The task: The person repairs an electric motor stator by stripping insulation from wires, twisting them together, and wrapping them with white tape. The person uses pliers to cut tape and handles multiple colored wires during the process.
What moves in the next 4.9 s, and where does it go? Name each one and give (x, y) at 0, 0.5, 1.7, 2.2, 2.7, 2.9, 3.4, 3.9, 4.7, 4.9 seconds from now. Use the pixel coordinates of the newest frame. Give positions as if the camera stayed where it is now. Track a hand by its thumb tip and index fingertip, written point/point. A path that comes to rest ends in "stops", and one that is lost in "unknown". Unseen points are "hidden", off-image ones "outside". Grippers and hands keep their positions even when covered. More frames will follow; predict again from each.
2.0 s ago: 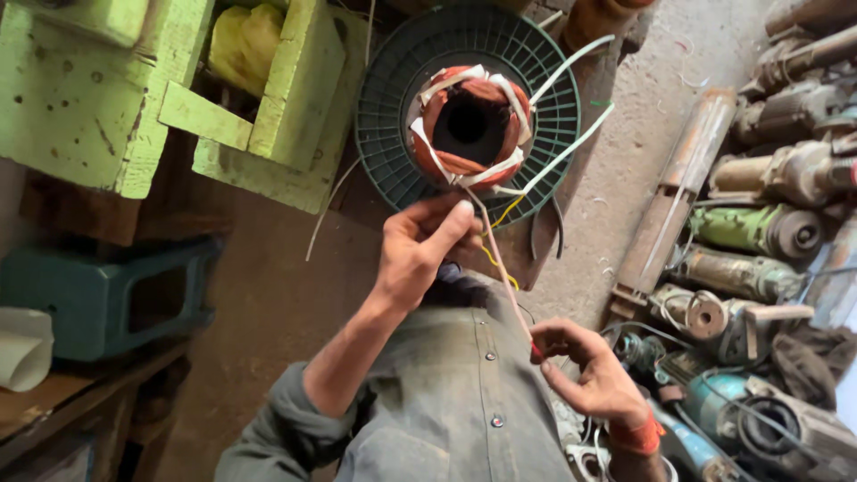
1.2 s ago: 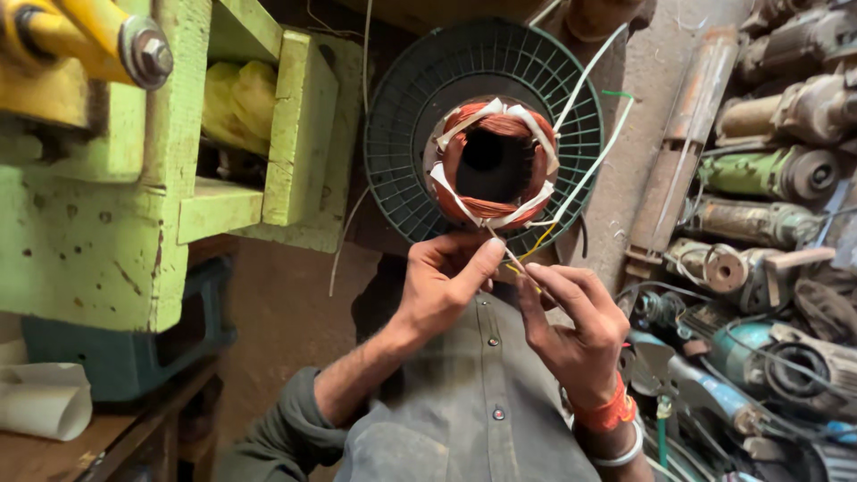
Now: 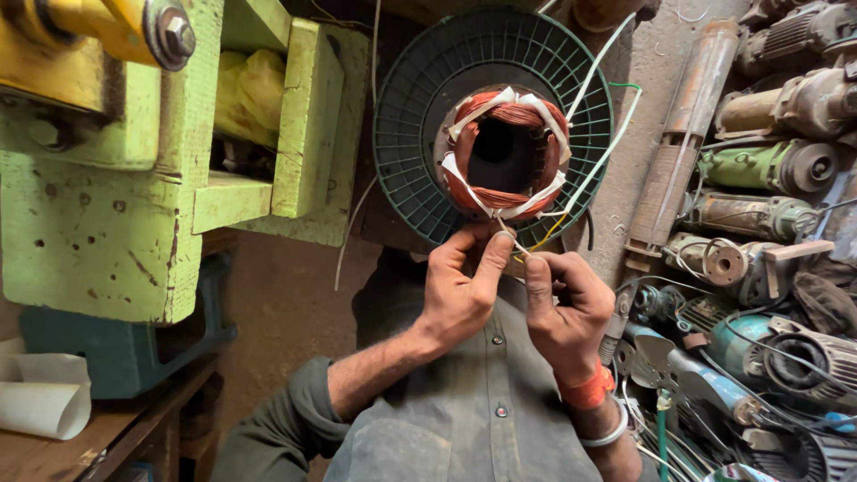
red lead wire with white sleeve: (520, 249) (518, 247) (538, 254) (536, 286) (534, 291) (535, 295) (548, 247) stops
yellow lead wire: (549, 234) (549, 234) (549, 234) (549, 234) (549, 234) (549, 234) (549, 234) (549, 234) (549, 234) (578, 279)
long white insulation sleeving: (375, 54) (375, 54) (375, 54) (375, 54) (375, 54) (375, 54) (375, 54) (329, 94) (450, 273) (436, 322)
left hand: (507, 241)/(513, 235) (505, 240)/(511, 237) (522, 255)/(528, 240) (521, 252)/(530, 256) (505, 237)/(513, 248) (506, 237)/(512, 247) (348, 220)/(333, 195) (336, 176)/(331, 167) (509, 304)/(502, 278) (571, 284)/(562, 255)
right hand: (531, 259)/(531, 260) (515, 263)/(531, 253) (542, 317)/(554, 270) (567, 360)/(565, 353) (567, 364)/(566, 359) (563, 365)/(561, 358) (566, 324)/(571, 309) (572, 312)/(578, 300) (578, 373)/(551, 354) (621, 379)/(591, 333)

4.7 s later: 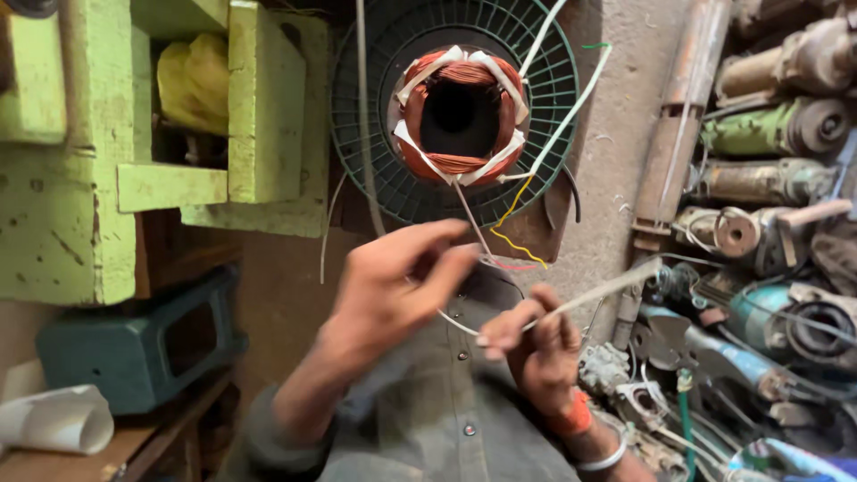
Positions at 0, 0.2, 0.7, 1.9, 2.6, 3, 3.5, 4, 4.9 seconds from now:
yellow lead wire: (498, 228) (523, 224) (515, 239) (516, 219) (516, 218) (518, 222) (516, 224) (526, 229) (525, 228)
long white insulation sleeving: (376, 221) (385, 280) (518, 313) (459, 228) (547, 308) (552, 311) (541, 314) (462, 243) (472, 237)
left hand: (458, 257)/(450, 233) (527, 234)/(515, 207) (518, 261)/(523, 261) (491, 266)/(499, 264) (492, 261)/(504, 268) (497, 266)/(508, 273) (513, 276)/(520, 271) (528, 279)/(534, 272) (529, 261)/(534, 263)
right hand: (543, 323)/(513, 307) (592, 328)/(559, 286) (588, 282)/(590, 261) (549, 129)/(545, 123) (577, 264)/(570, 253) (568, 254)/(562, 243) (549, 253)/(538, 246) (543, 259)/(538, 248) (544, 273)/(578, 257)

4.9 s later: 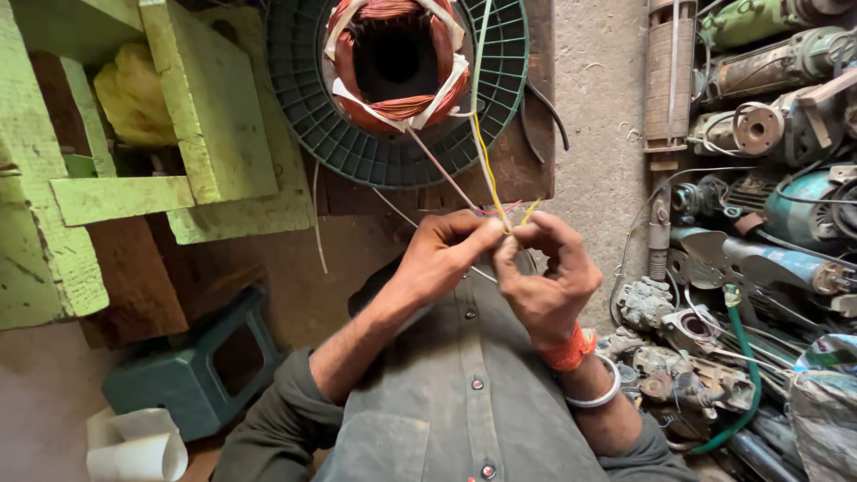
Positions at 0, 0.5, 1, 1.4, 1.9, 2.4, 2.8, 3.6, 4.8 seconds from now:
yellow lead wire: (495, 194) (466, 171) stops
long white insulation sleeving: (402, 214) (407, 211) (382, 161) (247, 222) (221, 194) (223, 197) (343, 358) (399, 374) hidden
dark metal cutting pliers: (529, 134) (529, 134) (529, 134) (538, 135) (313, 298) (239, 258) (254, 254) hidden (512, 134)
left hand: (495, 228)/(503, 229) (485, 288)/(515, 243) (334, 194)/(330, 194) (174, 263)/(188, 262) (248, 245)/(272, 242) (244, 245)/(259, 237) (251, 237)/(280, 240) (404, 302)/(467, 264) outside
right hand: (512, 237)/(541, 215) (527, 270)/(556, 239) (534, 123)/(533, 110) (532, 141)/(542, 125) (391, 323)/(344, 291) (318, 272)/(291, 257) (327, 268)/(312, 262) (422, 277)/(413, 262) (511, 139)/(527, 129)

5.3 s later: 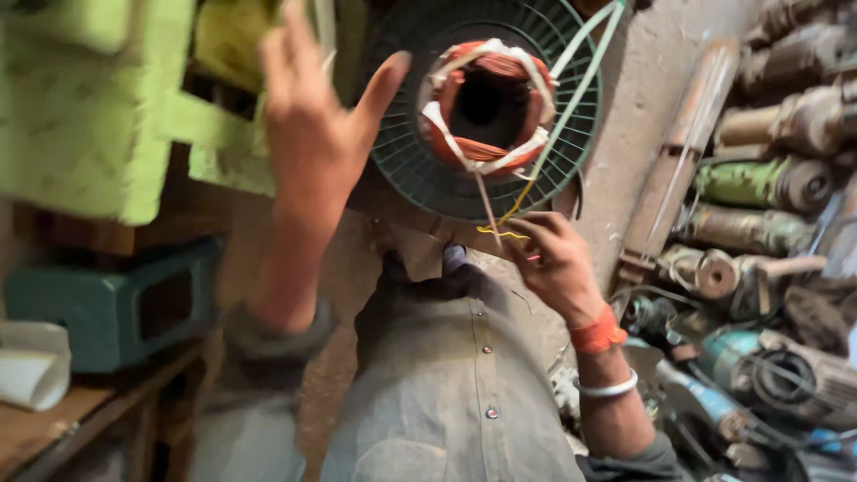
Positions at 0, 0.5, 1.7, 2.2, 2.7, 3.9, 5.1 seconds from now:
yellow lead wire: (509, 217) (571, 227) (561, 251) (556, 250) (564, 275) (579, 280) (569, 279)
long white insulation sleeving: (325, 33) (317, 178) stops
left hand: (395, 78)/(308, 28) (347, 112)/(348, 110) (517, 298)/(520, 270) (530, 285)/(532, 284) (467, 338)/(469, 325) (463, 340)/(471, 340) (462, 340)/(470, 338)
right hand: (519, 243)/(516, 222) (540, 269)/(547, 258) (519, 300)/(526, 281) (509, 305)/(493, 307) (523, 302)/(511, 290) (534, 297)/(527, 284) (518, 296)/(513, 285)

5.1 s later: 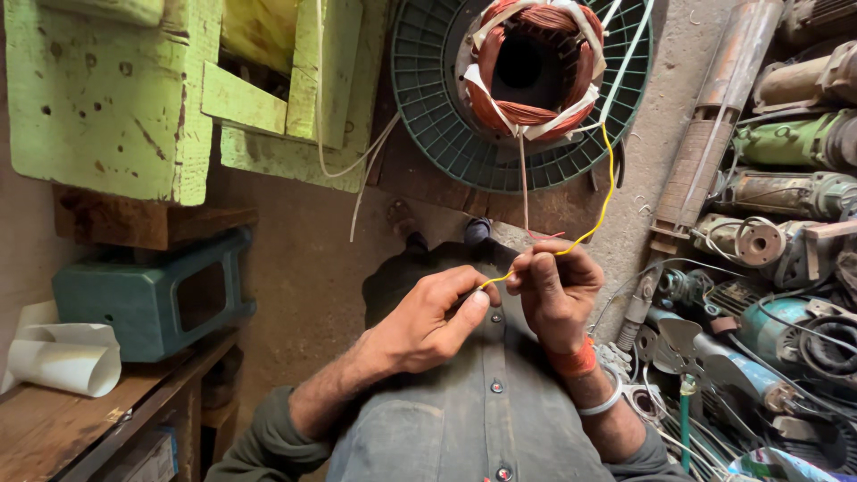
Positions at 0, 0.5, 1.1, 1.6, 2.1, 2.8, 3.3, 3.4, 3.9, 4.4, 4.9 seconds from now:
yellow lead wire: (595, 228) (587, 222) (589, 224) (593, 224) (589, 223) (587, 211) (578, 205) (578, 205) (583, 189) (578, 196) (574, 194)
short white sleeve piece: hidden (452, 281) (478, 271) (487, 272) (489, 254) (488, 248) (485, 241) (484, 240) (481, 232) (488, 231) (495, 229)
left hand: (483, 299)/(492, 300) (471, 287)/(475, 271) (474, 284)/(475, 268) (483, 278)/(484, 270) (485, 264)/(481, 253) (486, 258)/(480, 246) (476, 248)/(476, 240) (479, 249)/(481, 240) (481, 244)/(479, 225) (488, 235)/(486, 223) (490, 235)/(486, 227)
right hand: (543, 259)/(538, 248) (531, 254)/(522, 243) (501, 270)/(504, 260) (503, 266)/(500, 260) (499, 262)/(494, 252) (503, 244)/(502, 235) (496, 242)/(502, 227) (498, 241)/(502, 230) (513, 223)/(497, 217) stops

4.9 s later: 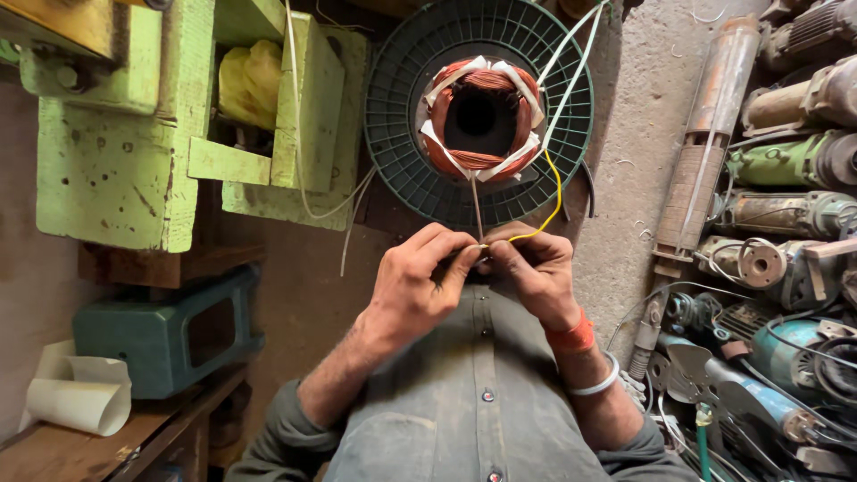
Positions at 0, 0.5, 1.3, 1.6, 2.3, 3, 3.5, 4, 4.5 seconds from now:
yellow lead wire: (554, 212) (554, 205) (550, 200) (544, 198) (544, 196) (525, 192) (525, 186) (518, 212) (446, 293)
short white sleeve piece: (479, 246) (484, 240) (491, 235) (437, 244) (441, 238) hidden hidden (462, 258) (499, 213)
left hand: (475, 252)/(471, 244) (482, 246)/(479, 238) (488, 242)/(481, 234) (488, 239)/(483, 230) (489, 239)/(492, 224) (486, 228)/(485, 216) (491, 230)/(487, 216) (409, 303)/(410, 291) (419, 336)/(416, 331)
right hand: (498, 245)/(489, 244) (513, 232)/(500, 231) (514, 226)/(503, 228) (507, 226)/(499, 232) (508, 218)/(498, 226) (509, 207)/(496, 215) (513, 198)/(504, 213) (479, 252)/(463, 246) (504, 205)/(490, 224)

